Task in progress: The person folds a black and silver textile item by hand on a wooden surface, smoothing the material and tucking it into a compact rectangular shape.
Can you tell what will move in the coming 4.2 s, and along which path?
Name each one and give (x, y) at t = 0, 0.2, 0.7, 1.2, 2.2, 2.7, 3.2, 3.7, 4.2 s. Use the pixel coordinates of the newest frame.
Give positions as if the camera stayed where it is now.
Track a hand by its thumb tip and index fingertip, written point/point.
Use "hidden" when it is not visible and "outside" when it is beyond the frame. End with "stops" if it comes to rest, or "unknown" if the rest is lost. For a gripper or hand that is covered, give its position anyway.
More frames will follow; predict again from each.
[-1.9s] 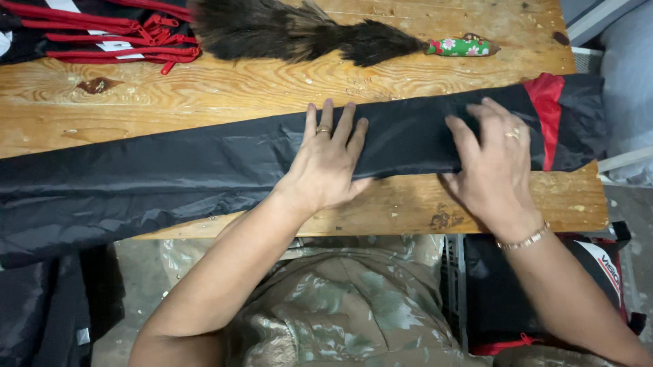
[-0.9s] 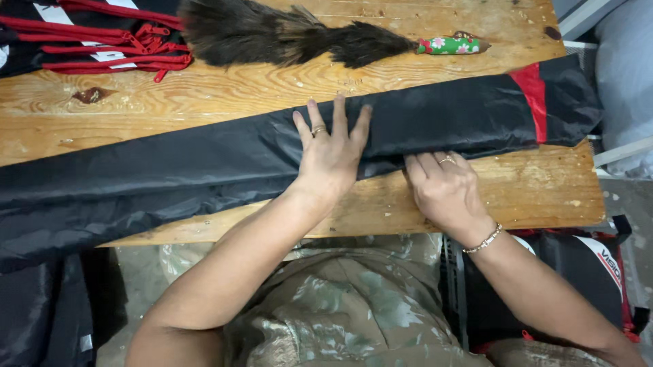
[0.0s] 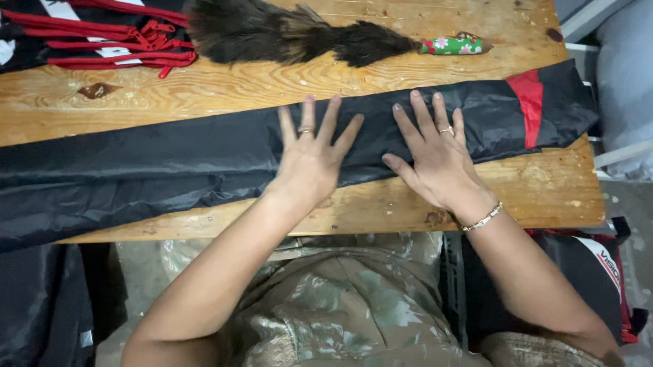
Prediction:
black textile with silver and red stripes: (263, 156) (262, 153) (262, 152) (264, 153) (263, 156) (262, 157) (264, 157) (282, 161) (390, 144)
left hand: (332, 157)/(361, 120) (313, 177)/(317, 120) (379, 144)/(378, 105) (372, 152)/(373, 114) (374, 155)/(371, 117) (369, 191)/(384, 142) (384, 169)/(387, 139) (394, 182)/(398, 150) (359, 171)/(352, 117)
right hand: (385, 160)/(397, 111) (384, 163)/(397, 109) (396, 154)/(405, 105) (407, 121)/(432, 78) (425, 119)/(444, 77) (396, 165)/(401, 147) (407, 184)/(402, 165) (431, 140)/(437, 133) (511, 151)/(521, 144)

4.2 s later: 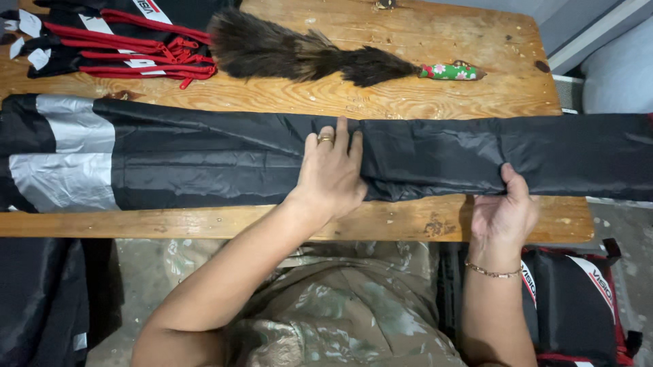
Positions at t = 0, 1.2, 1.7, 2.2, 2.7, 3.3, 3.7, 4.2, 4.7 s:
black textile with silver and red stripes: (393, 158) (221, 152) (229, 157) (269, 150) (285, 144) (293, 140) (290, 142) stops
left hand: (363, 182)/(357, 132) (387, 208)/(383, 165) (369, 199)/(373, 188) (319, 164)/(301, 160) (319, 146)/(323, 149) (327, 190)/(313, 161) (321, 184)/(311, 161) (283, 170)/(262, 163) (306, 190)/(293, 171)
right hand: (505, 168)/(514, 162) (342, 169)/(368, 85) (370, 168)/(349, 111) (398, 160)/(408, 117) (351, 176)/(379, 118) (351, 150)/(350, 145) (358, 164)/(360, 163) (340, 182)/(345, 186) (358, 164)/(359, 114)

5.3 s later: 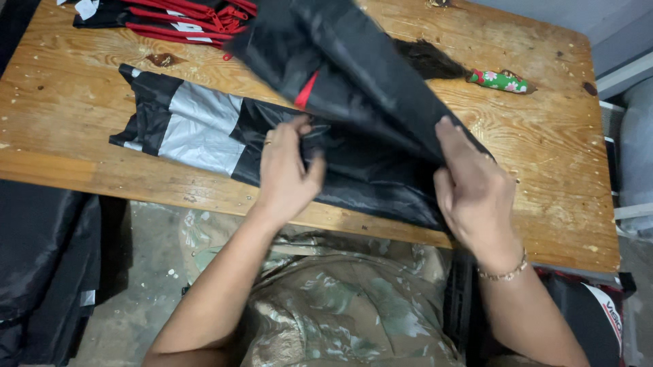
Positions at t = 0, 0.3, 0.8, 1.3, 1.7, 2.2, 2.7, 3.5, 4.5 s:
black textile with silver and red stripes: (321, 127) (313, 145) (317, 153) (323, 151) (381, 153) (385, 153) (385, 152) (381, 157) (376, 160)
left hand: (317, 157)/(308, 119) (205, 104)/(251, 90) (275, 111)/(216, 76) (275, 133)/(265, 91) (343, 140)/(336, 109) (404, 105)/(372, 102) (414, 146)/(385, 125) (336, 148)/(333, 137) (404, 185)/(385, 117)
right hand: (448, 167)/(435, 129) (403, 199)/(392, 168) (395, 204)/(383, 179) (398, 167)/(414, 120) (446, 139)/(473, 94) (414, 143)/(443, 101) (412, 145)/(441, 101) (405, 147)/(432, 102) (479, 131)/(509, 102)

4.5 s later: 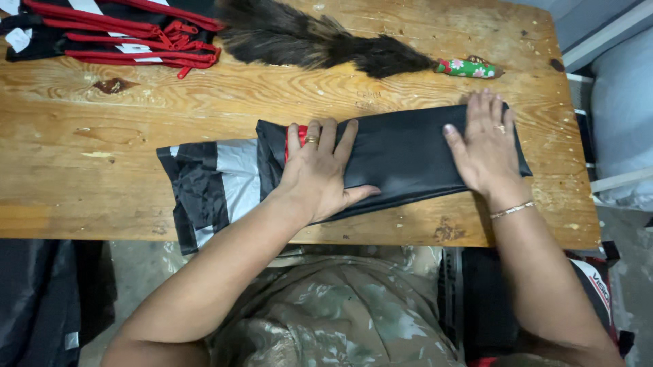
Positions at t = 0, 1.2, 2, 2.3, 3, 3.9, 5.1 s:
left hand: (379, 190)/(352, 122) (361, 194)/(340, 127) (309, 133)/(287, 139) (296, 137)/(282, 145) (242, 191)/(246, 132) (257, 198)/(246, 176) (257, 163)/(104, 144)
right hand: (448, 126)/(475, 93) (324, 190)/(338, 133) (314, 201)/(329, 140) (309, 206)/(325, 141) (301, 227)/(290, 180) (315, 204)/(295, 187) (288, 202)/(290, 197)

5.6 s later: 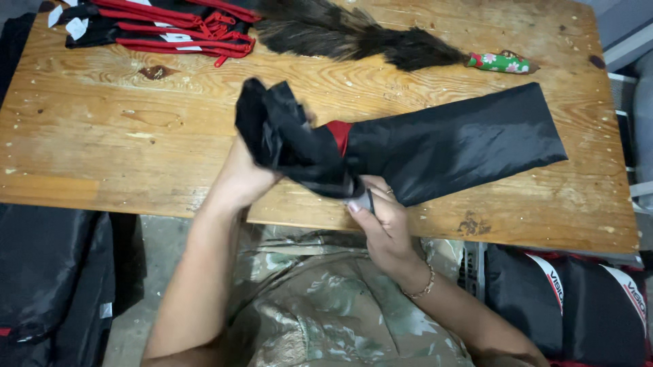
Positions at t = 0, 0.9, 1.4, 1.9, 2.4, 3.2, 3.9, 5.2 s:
black textile with silver and red stripes: (393, 148) (435, 151) (436, 154) (418, 148) (412, 144) (435, 160) (430, 151) (437, 157)
left hand: (297, 162)/(306, 129) (356, 162)/(360, 142) (390, 149)/(375, 135) (369, 143)/(352, 130) (387, 127)/(367, 107) (392, 126)/(386, 90) (417, 151)/(390, 96) (398, 125)/(390, 79)
right hand: (356, 201)/(346, 208) (351, 235)/(385, 224) (359, 238)/(396, 264) (386, 224)/(391, 218) (384, 198)/(379, 208) (407, 175)/(399, 132) (402, 165)/(412, 115) (396, 112)/(408, 95)

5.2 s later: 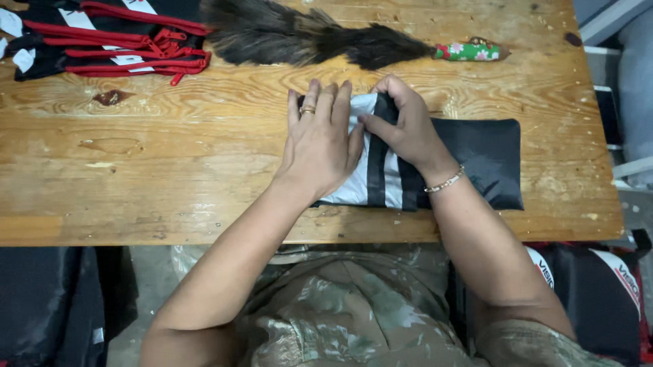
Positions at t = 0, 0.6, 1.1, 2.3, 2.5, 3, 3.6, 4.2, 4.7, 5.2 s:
black textile with silver and red stripes: (406, 160) (412, 162) (413, 162) (423, 164) (423, 162) (425, 164) (424, 159) (429, 154) (438, 151) (441, 146)
left hand: (362, 130)/(348, 83) (406, 177)/(377, 95) (401, 176)/(376, 98) (411, 169)/(377, 118) (411, 166)/(377, 118) (407, 147)/(377, 124) (411, 154)/(375, 119) (411, 153)/(401, 113) (443, 162)/(408, 103) (430, 141)/(418, 101)
right hand: (360, 117)/(370, 97) (376, 107)/(377, 103) (382, 134)/(392, 103) (407, 146)/(406, 121) (435, 137)/(443, 113) (419, 190)/(414, 187) (428, 181)/(427, 144) (532, 157)/(558, 138) (554, 168)/(536, 140) (450, 186)/(466, 170)

